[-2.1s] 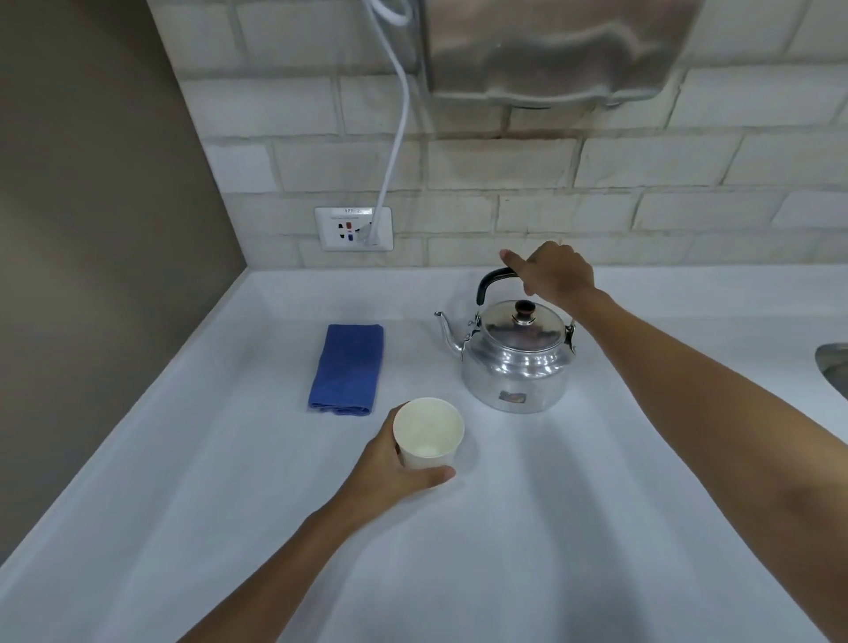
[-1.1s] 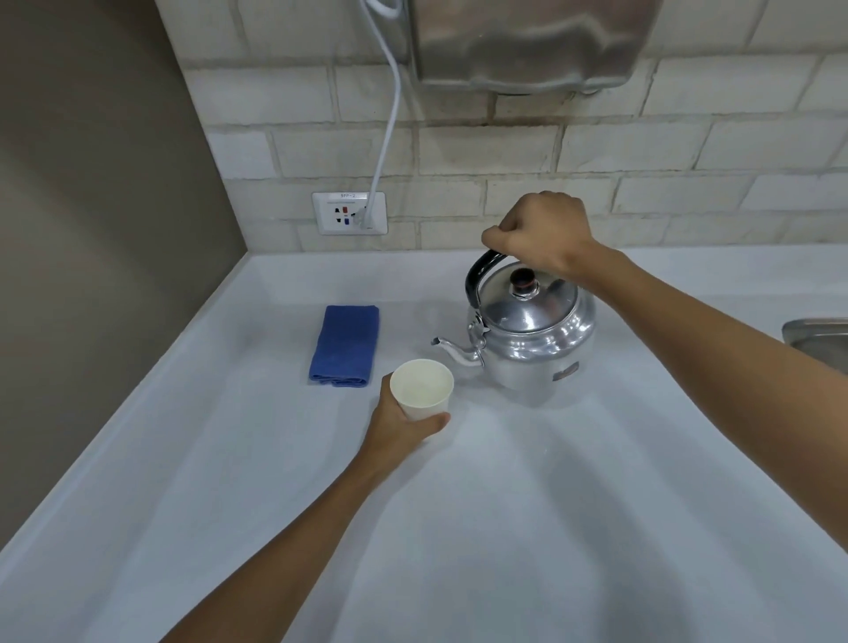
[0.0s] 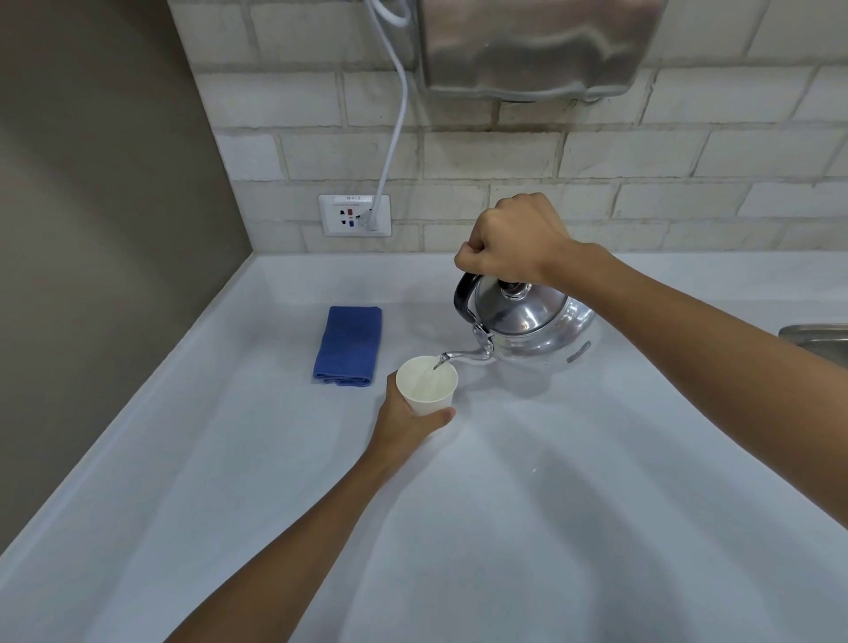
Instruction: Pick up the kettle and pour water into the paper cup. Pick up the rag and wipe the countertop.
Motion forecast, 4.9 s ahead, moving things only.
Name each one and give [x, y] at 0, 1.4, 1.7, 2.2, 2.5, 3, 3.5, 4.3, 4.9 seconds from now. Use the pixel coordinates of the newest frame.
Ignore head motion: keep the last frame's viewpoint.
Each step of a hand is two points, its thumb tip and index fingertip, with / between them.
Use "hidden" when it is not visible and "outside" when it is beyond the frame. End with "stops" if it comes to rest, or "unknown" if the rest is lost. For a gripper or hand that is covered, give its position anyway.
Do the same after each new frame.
silver kettle with black handle: [533, 316] [544, 302] [544, 301] [547, 299] [549, 298] [549, 299] [543, 323] [493, 327] [493, 331]
right hand: [474, 246]/[507, 250] [478, 232]/[511, 235] [478, 234]/[511, 235] [482, 231]/[513, 233] [484, 228]/[516, 229] [484, 229]/[515, 230] [502, 223]/[541, 231] [488, 243]/[509, 253] [492, 237]/[503, 242]

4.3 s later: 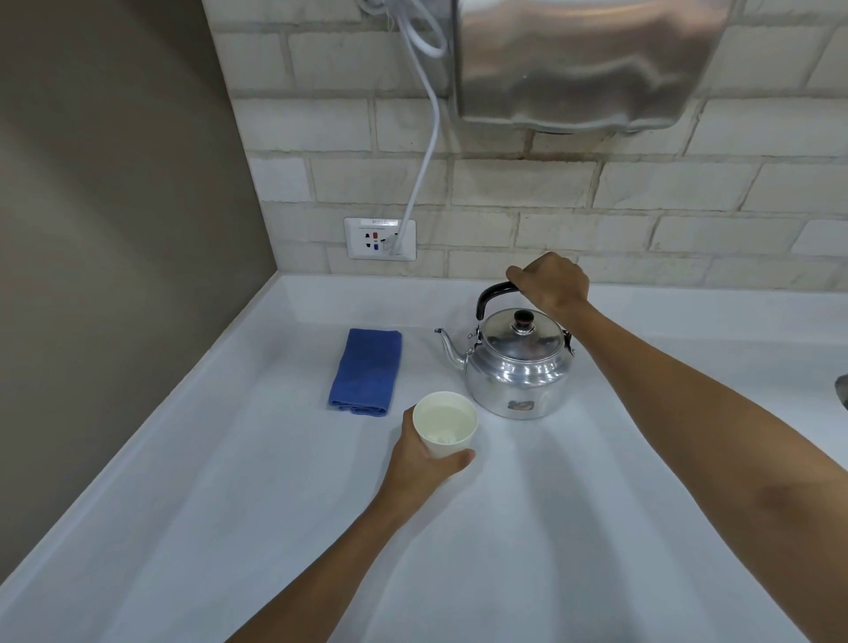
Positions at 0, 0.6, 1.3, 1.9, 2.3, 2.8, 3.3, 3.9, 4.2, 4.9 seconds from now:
folded blue rag: [366, 371] [366, 371] [368, 370] [377, 403] [389, 419] [355, 441] [345, 515] [382, 589] [400, 577] [479, 591]
left hand: [473, 453]/[434, 407] [472, 465]/[431, 405] [380, 360]/[366, 339] [385, 404]/[391, 374] [395, 424]/[412, 395] [356, 444]/[375, 411] [350, 515]/[350, 467] [396, 619]/[396, 578] [436, 627]/[425, 588] [353, 479]/[335, 440]
right hand: [516, 275]/[539, 288] [520, 269]/[532, 274] [511, 447]/[538, 440] [507, 454]/[539, 424] [507, 456]/[538, 425] [507, 455]/[539, 426] [509, 457]/[539, 427] [509, 457]/[538, 427] [508, 455]/[538, 427] [439, 588]/[470, 552]

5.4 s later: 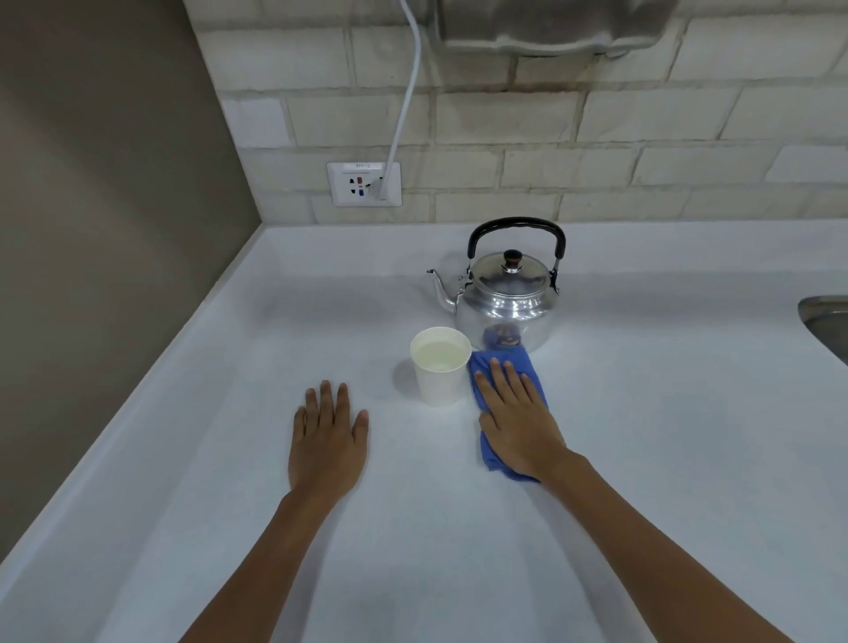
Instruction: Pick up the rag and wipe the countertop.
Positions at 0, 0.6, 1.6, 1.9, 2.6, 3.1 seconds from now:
folded blue rag: [510, 410] [508, 485] [413, 517] [341, 465] [356, 361] [373, 324]
left hand: [360, 414]/[337, 380] [359, 413]/[337, 379] [449, 492]/[427, 455] [362, 433]/[346, 419] [374, 344]/[370, 317] [393, 311]/[385, 289]
right hand: [484, 407]/[481, 366] [483, 491]/[478, 450] [522, 398]/[531, 364] [498, 388]/[508, 358] stops

